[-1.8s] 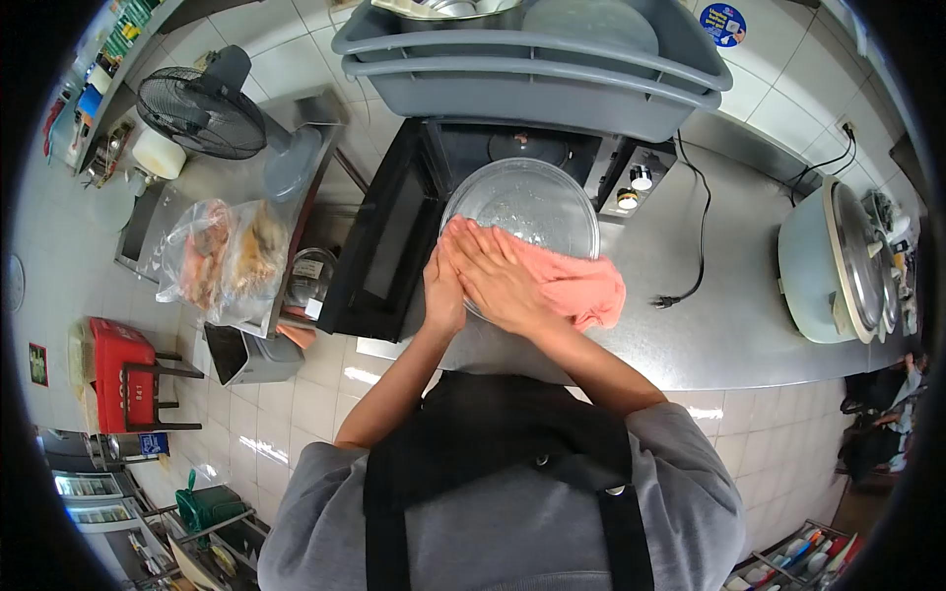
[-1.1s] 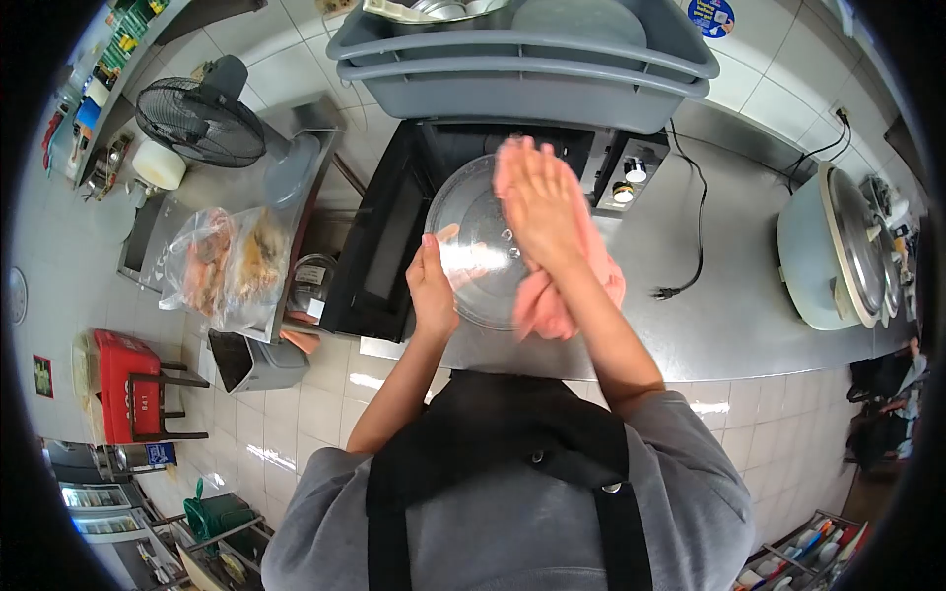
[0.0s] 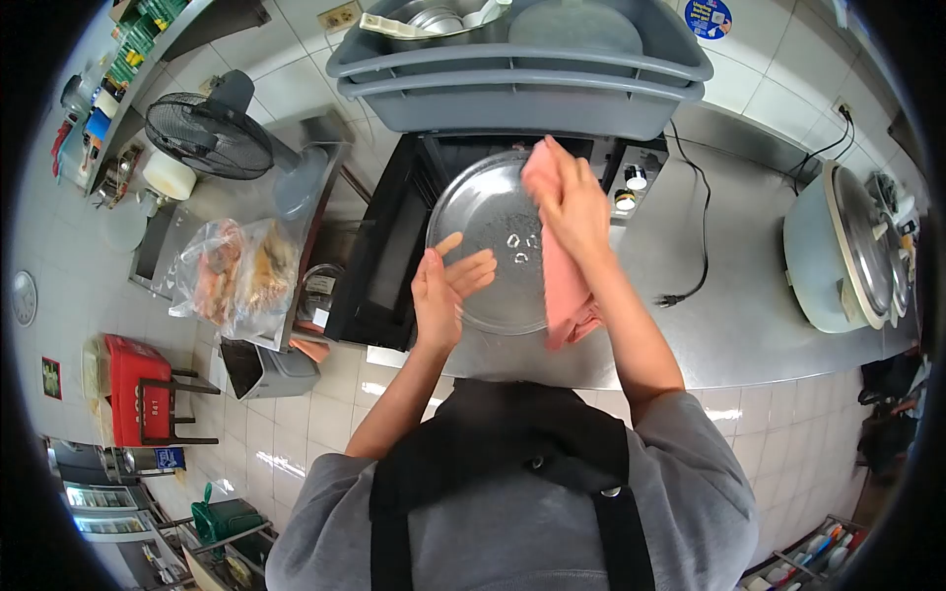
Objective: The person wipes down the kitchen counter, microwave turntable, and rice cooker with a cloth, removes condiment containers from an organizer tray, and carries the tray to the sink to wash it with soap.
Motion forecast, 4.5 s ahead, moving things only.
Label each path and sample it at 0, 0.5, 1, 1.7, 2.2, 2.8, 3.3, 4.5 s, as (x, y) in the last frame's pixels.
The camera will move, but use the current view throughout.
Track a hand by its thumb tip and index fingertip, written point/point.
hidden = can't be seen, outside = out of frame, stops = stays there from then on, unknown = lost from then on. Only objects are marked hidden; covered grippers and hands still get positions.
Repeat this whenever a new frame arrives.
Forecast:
round glass microwave turntable: (510, 242) (521, 263) (505, 243) (529, 285) (517, 260) (493, 231) (515, 218) (517, 152)
pink cleaning cloth: (562, 259) (562, 264) (551, 254) (568, 284) (578, 265) (570, 308) (559, 315) (559, 315)
left hand: (428, 250)/(457, 236) (447, 244)/(485, 238) (438, 243)/(473, 227) (496, 281)/(521, 259) (447, 249)/(485, 239) (411, 232)/(448, 218) (457, 238)/(463, 239) (443, 320)/(446, 308)
right hand: (539, 179)/(552, 149) (533, 189)/(532, 176) (503, 214)/(507, 171) (527, 198)/(538, 200) (555, 238)/(570, 216) (586, 283)/(595, 261) (562, 247)/(558, 239) (532, 174)/(545, 173)

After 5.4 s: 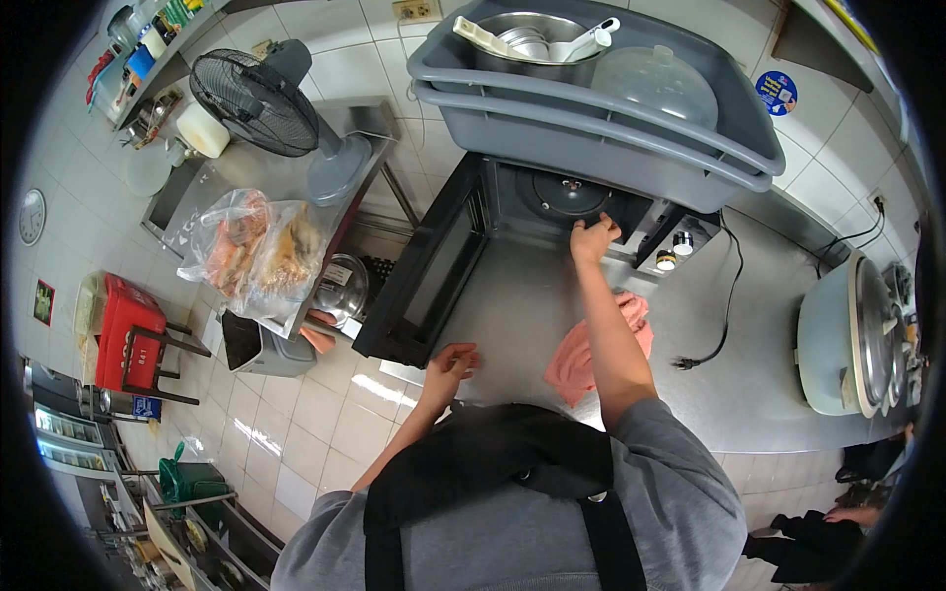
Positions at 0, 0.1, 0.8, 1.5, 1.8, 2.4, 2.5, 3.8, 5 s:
pink cleaning cloth: (578, 361) (578, 361) (578, 361) (696, 342) (690, 363) (613, 308) (612, 317) (716, 452) (804, 436)
black microwave door: (424, 266) (424, 266) (424, 266) (561, 222) (560, 214) (570, 214) stops
left hand: (468, 356)/(472, 347) (469, 357)/(474, 347) (341, 327)/(351, 309) (653, 270)/(649, 267) (659, 237)/(650, 234) (513, 345)/(517, 342) (487, 347)/(492, 344) (628, 383)/(639, 365) (841, 405)/(832, 401)
right hand: (581, 223)/(606, 215) (578, 220)/(600, 210) (557, 242)/(570, 224) (735, 344)/(723, 340) (728, 345)/(716, 339) (628, 292)/(641, 286) (622, 298)/(637, 289) (730, 463)/(725, 448) (815, 439)/(817, 429)

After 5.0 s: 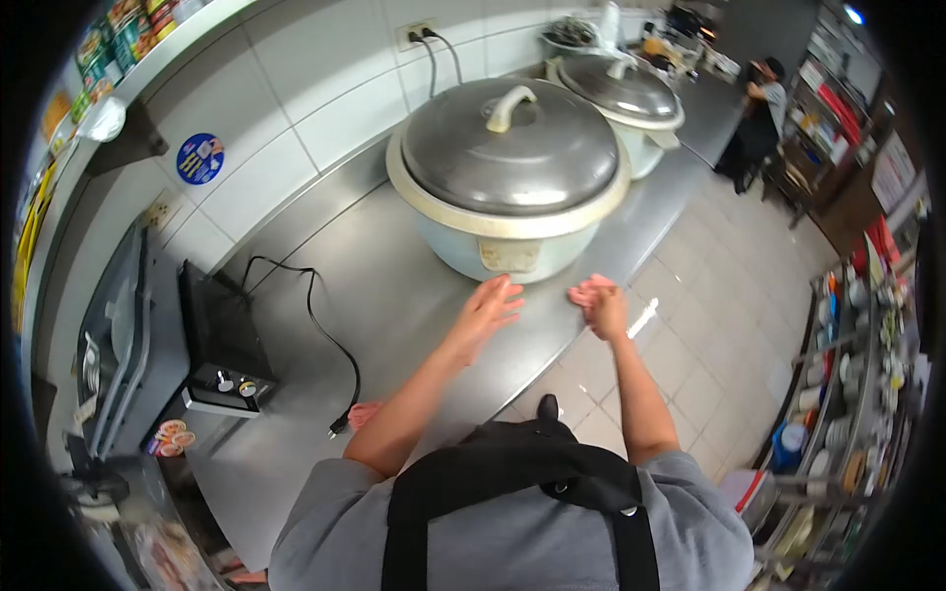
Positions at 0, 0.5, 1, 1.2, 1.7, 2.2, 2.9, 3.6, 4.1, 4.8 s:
pink cleaning cloth: (590, 291) (585, 283) (579, 273) (521, 302) (425, 304) (467, 307) (487, 135) (537, 160) (574, 260) (668, 147)
pink cleaning cloth: (364, 415) (364, 415) (364, 415) (364, 415) (364, 415) (364, 415) (431, 433) (427, 413) (541, 314) (620, 240)
large pale blue rice cooker: (507, 177) (508, 176) (441, 239) (385, 256) (319, 260) (325, 244) stops
left hand: (505, 284)/(510, 280) (506, 260)/(510, 265) (366, 356)/(374, 345) (300, 366)/(307, 358) (249, 347)/(246, 337) (359, 422)/(340, 407) (451, 393)/(426, 385) (447, 387)/(426, 384) (542, 296)/(537, 305) (661, 138)/(664, 147)
right hand: (595, 286)/(590, 274) (605, 170)/(595, 169) (564, 249)/(559, 248) (504, 284)/(497, 264) (407, 300)/(425, 271) (464, 325)/(455, 301) (470, 142)/(471, 131) (523, 167)/(521, 157) (580, 275)/(571, 264) (671, 128)/(664, 128)

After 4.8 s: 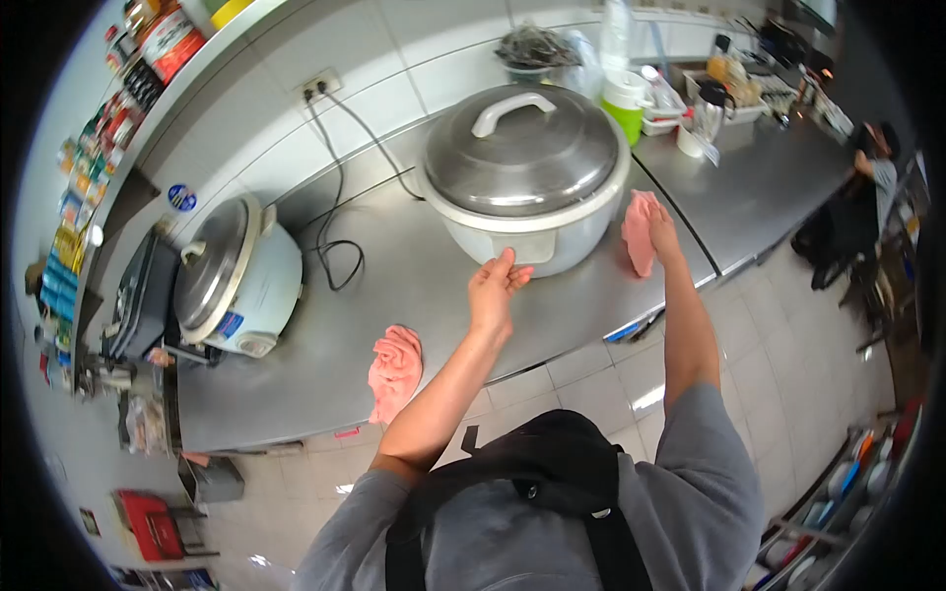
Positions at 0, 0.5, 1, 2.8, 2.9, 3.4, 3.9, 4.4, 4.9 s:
pink cleaning cloth: (640, 232) (580, 267) (448, 277) (727, 219) (751, 232) (689, 229) (750, 202) (797, 172) (765, 139)
pink cleaning cloth: (395, 371) (395, 371) (395, 371) (432, 361) (458, 375) (650, 260) (661, 239) (680, 219) (747, 183)
white rice cooker with steel lid: (525, 177) (475, 203) (367, 215) (356, 197) stops
left hand: (507, 248)/(514, 262) (377, 270)/(384, 276) (278, 269)/(291, 269) (432, 376)/(415, 374) (452, 389)/(436, 387) (645, 273)/(629, 261) (671, 239)/(651, 223) (688, 221)/(677, 203) (759, 186)/(749, 172)
right hand: (651, 203)/(647, 200) (569, 253)/(575, 223) (430, 264)/(452, 241) (723, 211)/(719, 206) (748, 220)/(750, 214) (683, 222)/(682, 206) (736, 209)/(739, 191) (785, 165)/(790, 160) (767, 144)/(759, 134)

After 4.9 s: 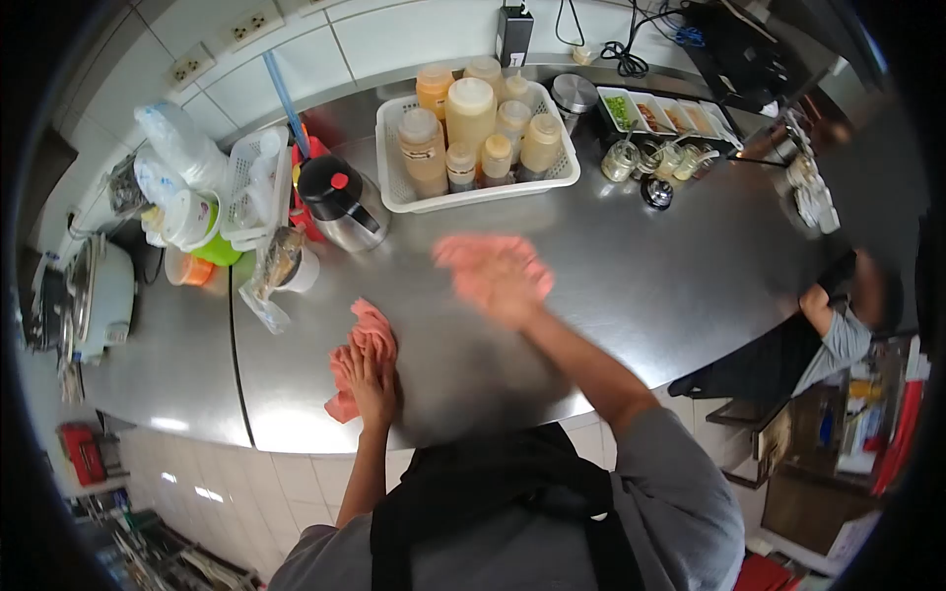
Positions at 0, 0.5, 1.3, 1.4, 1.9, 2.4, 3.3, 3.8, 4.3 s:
pink cleaning cloth: (492, 266) (551, 312) (669, 255) (680, 248) stops
pink cleaning cloth: (365, 355) (415, 357) (554, 341) (570, 326) (573, 301) stops
small glass condiment jar: (618, 163) (618, 163) (618, 163) (618, 163) (618, 163) (620, 165) (626, 197) (631, 188) (632, 185)
small metal spoon: hidden hidden hidden (685, 141) (685, 141) (681, 142) (708, 158) (745, 133) hidden
small metal spoon: hidden hidden hidden (644, 137) (644, 137) (644, 137) (650, 170) (653, 160) (654, 158)
left hand: (390, 364)/(373, 339) (446, 357)/(424, 332) (597, 344)/(583, 318) (613, 325)/(596, 300) (652, 211)/(633, 176) (640, 174)/(616, 149) (641, 207)/(614, 178) (649, 200)/(629, 177) (650, 199)/(629, 173)
right hand: (475, 284)/(468, 258) (552, 345)/(548, 321) (655, 274)/(652, 254) (672, 258)/(668, 244) (710, 180)/(720, 157) (684, 156)/(691, 135) (712, 156)/(705, 153) (761, 138)/(754, 134) (699, 133)/(703, 132)

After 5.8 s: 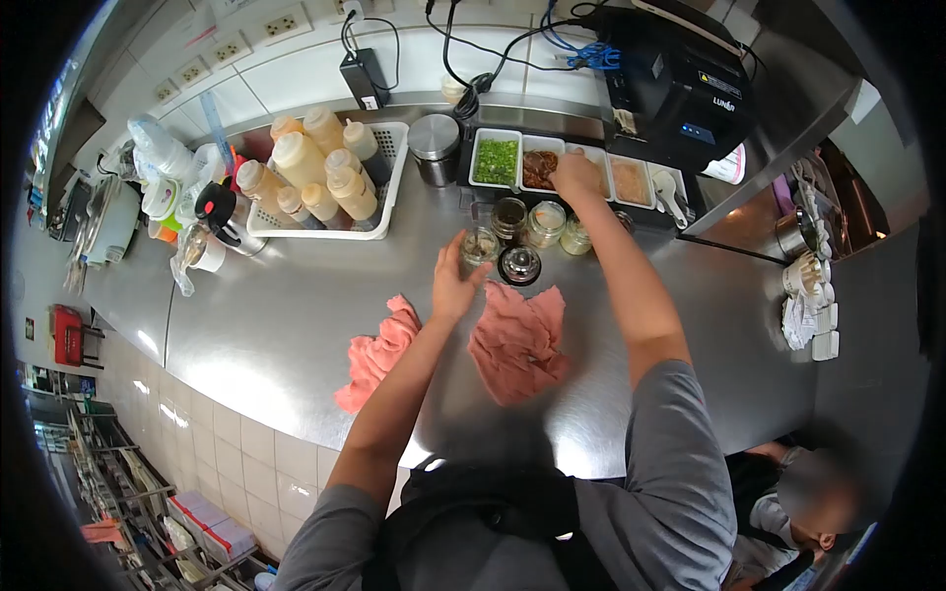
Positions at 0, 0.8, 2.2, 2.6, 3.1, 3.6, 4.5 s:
small glass condiment jar: (479, 245) (480, 244) (479, 245) (472, 275) (471, 283) (464, 283) (410, 274)
small metal spoon: (475, 219) (476, 219) (473, 218) (465, 261) (518, 288) (664, 188) hidden
left hand: (489, 265)/(461, 231) (489, 265)/(461, 229) (492, 262)/(465, 226) (487, 289)/(464, 254) (486, 295)/(457, 263) (481, 296)/(451, 268) (429, 289)/(387, 256)
right hand: (551, 172)/(564, 166) (649, 175)/(655, 177) (649, 197)/(663, 183) (462, 261)/(463, 243) (546, 279)/(540, 271) (664, 199)/(682, 187) (639, 238)/(637, 232)

